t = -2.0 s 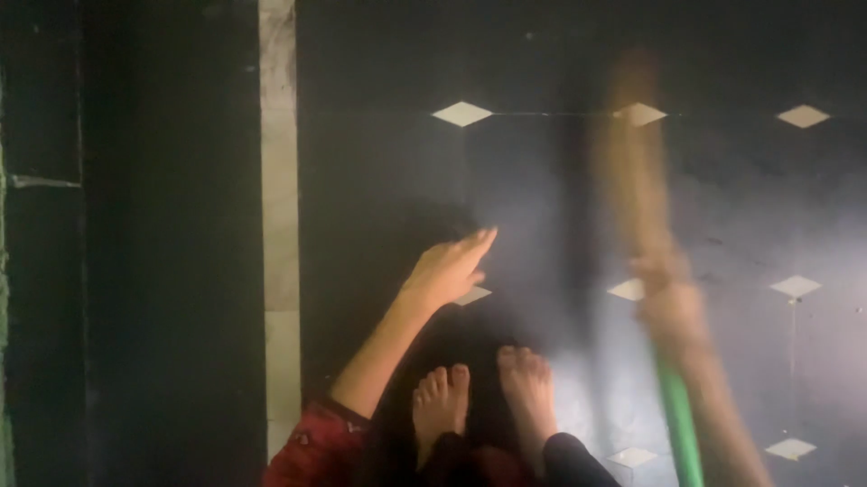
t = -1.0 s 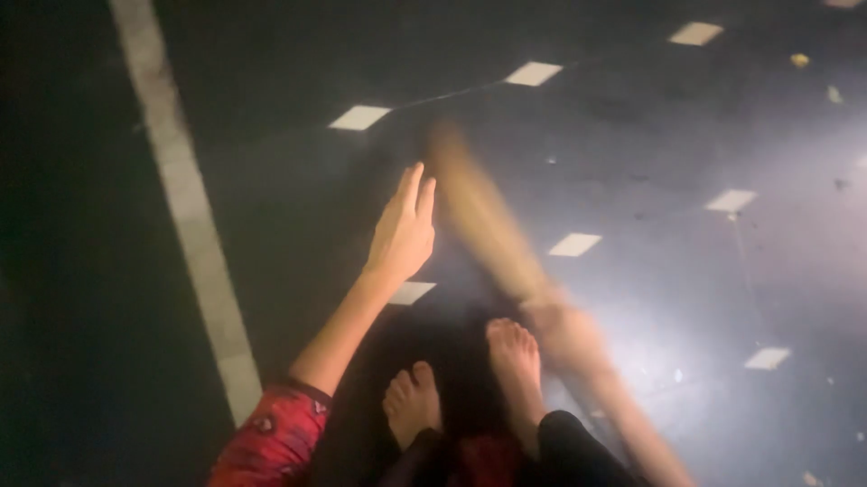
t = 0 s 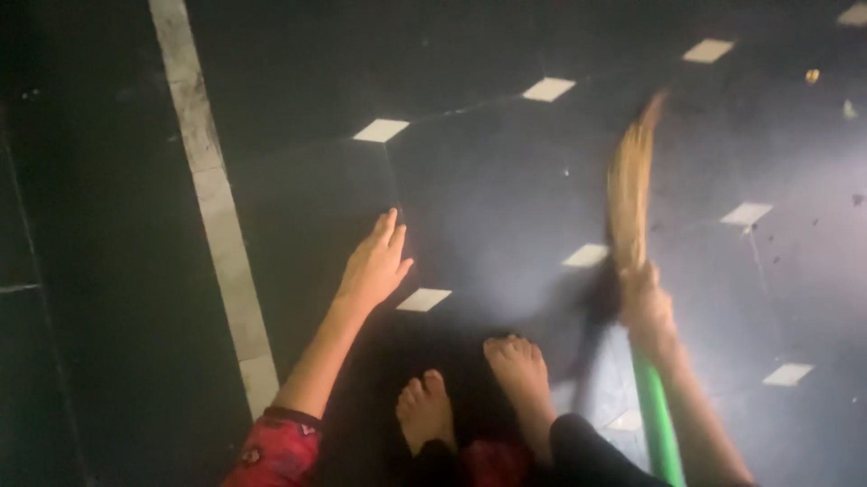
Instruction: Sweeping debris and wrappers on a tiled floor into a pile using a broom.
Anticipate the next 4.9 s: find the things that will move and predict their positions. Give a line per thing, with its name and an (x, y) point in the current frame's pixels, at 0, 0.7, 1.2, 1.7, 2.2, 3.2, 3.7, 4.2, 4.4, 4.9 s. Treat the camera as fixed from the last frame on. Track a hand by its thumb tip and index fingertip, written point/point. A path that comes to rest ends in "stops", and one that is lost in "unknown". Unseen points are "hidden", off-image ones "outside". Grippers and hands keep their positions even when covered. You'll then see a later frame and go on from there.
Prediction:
straw broom with green handle: (631, 257) (727, 211) (624, 270) (661, 266) (491, 252) (526, 205) (521, 208) (499, 216) (440, 250) (571, 226)
left hand: (412, 260)/(401, 224) (406, 258)/(399, 230) (404, 254)/(399, 228) (406, 250)/(403, 225) (402, 246)/(401, 224) (498, 363)/(486, 335) unknown
right hand: (654, 278)/(629, 287) (707, 256)/(706, 269) (675, 286)/(659, 311) (702, 280)/(692, 301) (515, 282)/(533, 265) (549, 244)/(562, 224) (544, 236)/(556, 209) (509, 250)/(527, 242) (465, 276)/(480, 271) (573, 254)/(581, 261)

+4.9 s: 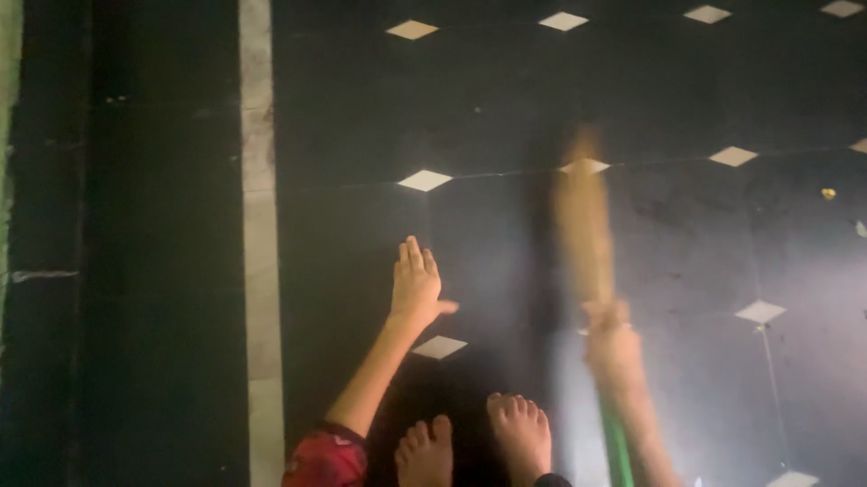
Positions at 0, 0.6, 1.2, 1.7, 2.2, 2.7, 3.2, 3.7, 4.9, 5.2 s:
straw broom with green handle: (595, 281) (596, 311) (549, 292) (486, 304) (527, 271) (524, 283) (504, 280) (448, 308) (526, 247) (544, 239)
left hand: (452, 308)/(426, 247) (582, 122)/(583, 86) (411, 255)/(405, 229) (435, 307)/(430, 260) (439, 310)/(417, 254) (451, 313)/(438, 250) (489, 255)/(502, 242) (425, 294)/(432, 240) (445, 280)/(427, 248) (441, 279)/(417, 220)
right hand: (595, 308)/(601, 316) (595, 341)/(612, 330) (566, 330)/(563, 326) (511, 331)/(521, 323) (546, 304)/(552, 303) (546, 311)/(555, 311) (510, 310)/(521, 292) (446, 334)/(455, 293) (513, 283)/(519, 267) (536, 274)/(553, 243)

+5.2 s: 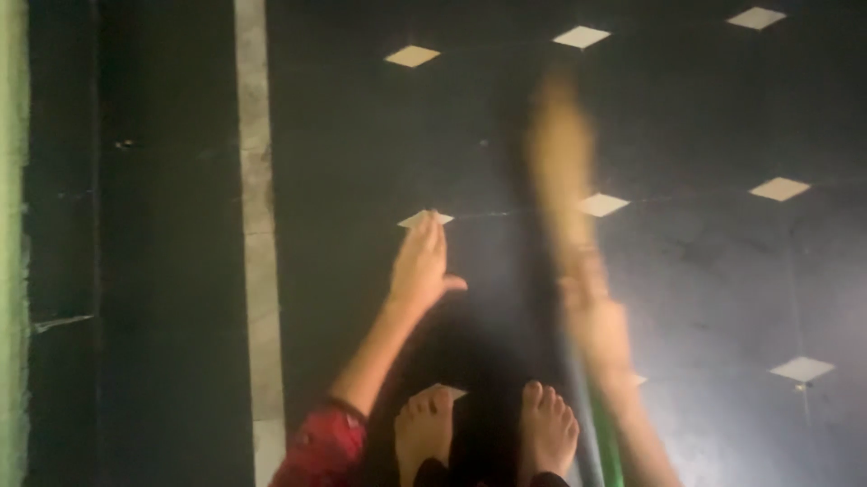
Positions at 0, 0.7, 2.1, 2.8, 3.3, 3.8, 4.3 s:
straw broom with green handle: (576, 243) (572, 200) (682, 257) (679, 295) (537, 270) (498, 284) (492, 271)
left hand: (463, 283)/(438, 220) (437, 260)/(408, 196) (411, 246)/(411, 227) (441, 305)/(421, 246) (440, 305)/(420, 244) (439, 308)/(419, 246) (436, 290)/(423, 247)
right hand: (565, 283)/(586, 249) (562, 241)/(584, 203) (647, 291)/(676, 263) (651, 338)/(686, 315) (537, 321)/(555, 291) (514, 332)/(528, 300) (512, 321)/(527, 286)

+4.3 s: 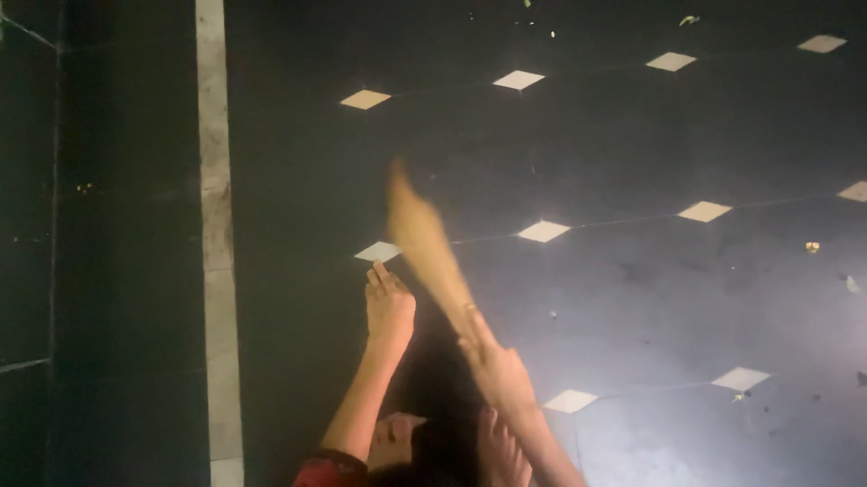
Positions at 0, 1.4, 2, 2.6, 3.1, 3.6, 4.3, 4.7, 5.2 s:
straw broom with green handle: (451, 294) (504, 232) (429, 220) (453, 181) (519, 127) (566, 87) (590, 99) (432, 124) (618, 109)
left hand: (403, 315)/(389, 273) (405, 294)/(392, 220) (407, 269)/(386, 200) (371, 123)/(378, 98) (414, 157)/(420, 103) (344, 137)/(347, 95) (433, 160)/(429, 89) (434, 152)/(407, 96) (437, 157)/(408, 98)
right hand: (471, 340)/(484, 306) (510, 276)/(535, 246) (438, 249)/(445, 210) (475, 220)/(479, 190) (510, 157)/(526, 128) (550, 110)/(567, 92) (575, 131)/(596, 105) (446, 157)/(457, 131) (588, 140)/(610, 117)

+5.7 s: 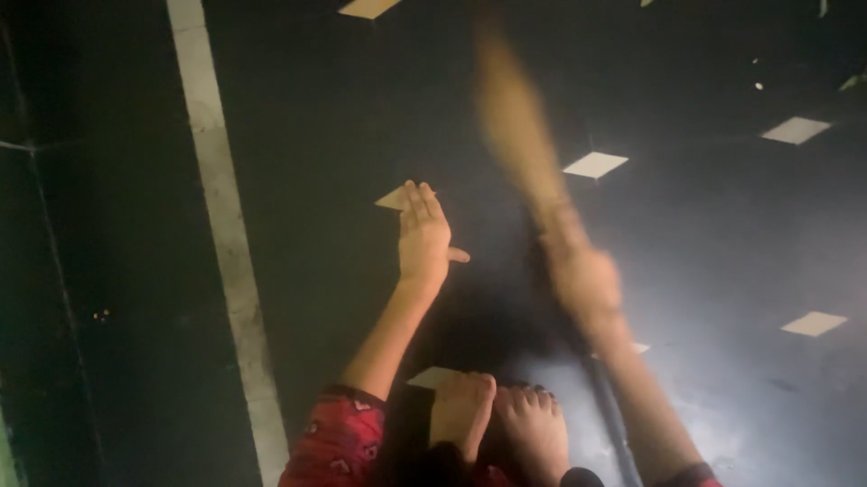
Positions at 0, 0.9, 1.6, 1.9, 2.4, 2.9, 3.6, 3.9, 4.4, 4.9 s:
straw broom with green handle: (546, 196) (620, 166) (545, 128) (580, 182) (621, 206) (485, 239) (493, 235) (583, 211) (516, 174) (450, 152)
left hand: (468, 259)/(421, 185) (447, 251)/(398, 175) (382, 241)/(353, 202) (400, 221)/(370, 183) (412, 250)/(368, 197) (408, 262)/(374, 195) (419, 277)/(390, 202) (417, 283)/(388, 208) (411, 263)/(389, 177) (441, 217)/(405, 132)
right hand: (560, 244)/(562, 226) (597, 200)/(625, 166) (532, 155)/(548, 136) (560, 226)/(584, 189) (589, 241)/(615, 212) (491, 284)/(505, 254) (512, 285)/(507, 258) (557, 249)/(592, 213) (512, 213)/(529, 177) (477, 188)/(489, 147)

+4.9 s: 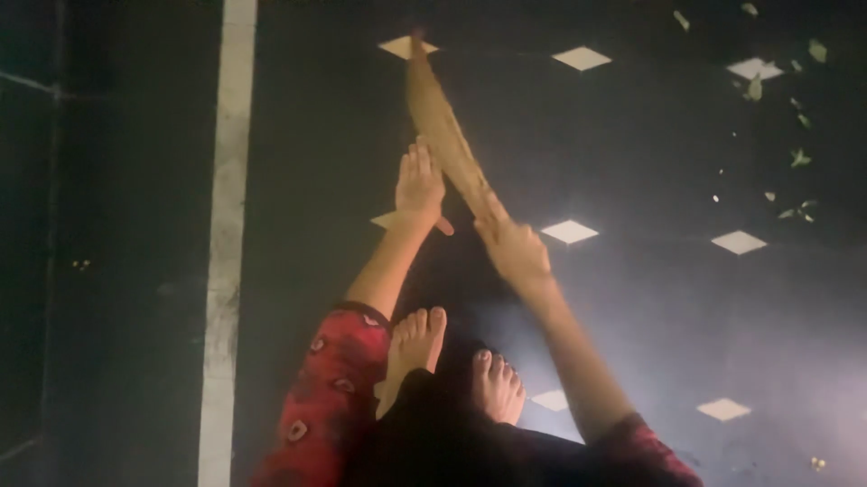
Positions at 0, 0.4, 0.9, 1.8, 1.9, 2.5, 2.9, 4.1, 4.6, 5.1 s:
straw broom with green handle: (469, 180) (605, 177) (504, 170) (608, 172) (549, 175) (607, 136) (533, 117) (541, 43) (491, 42) (553, 45)
left hand: (445, 236)/(431, 151) (445, 236)/(428, 144) (437, 231)/(441, 151) (464, 210)/(460, 139) (459, 192)/(451, 123) (421, 127)/(439, 80) (452, 127)/(428, 73) (459, 124)/(454, 35) stops
right hand: (486, 218)/(504, 185) (581, 207)/(614, 181) (506, 211)/(525, 185) (597, 211)/(621, 185) (551, 216)/(565, 186) (588, 167)/(614, 141) (539, 155)/(551, 150) (535, 82)/(556, 54) (494, 86)/(512, 59) (541, 70)/(575, 39)

